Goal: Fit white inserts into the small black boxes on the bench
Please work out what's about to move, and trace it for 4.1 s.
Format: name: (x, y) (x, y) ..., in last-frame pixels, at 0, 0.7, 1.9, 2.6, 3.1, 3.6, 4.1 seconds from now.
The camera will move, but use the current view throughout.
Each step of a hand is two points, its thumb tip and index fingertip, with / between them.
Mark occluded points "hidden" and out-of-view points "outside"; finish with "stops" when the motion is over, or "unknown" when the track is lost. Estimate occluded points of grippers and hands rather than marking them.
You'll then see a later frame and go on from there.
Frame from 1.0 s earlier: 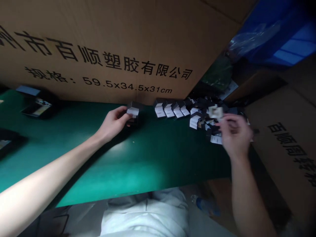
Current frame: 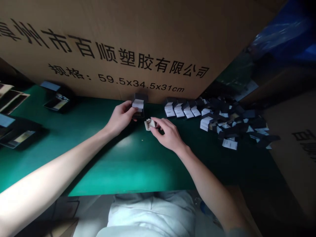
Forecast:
white folded insert: (150, 124) (157, 122) (159, 121) (159, 120) (159, 121) (159, 120) (155, 121)
right hand: (152, 128)/(149, 120) (158, 125)/(155, 115) (159, 120)/(157, 113) (159, 123)/(159, 110) (160, 125)/(158, 110) (160, 124)/(157, 110) (157, 123)/(155, 116)

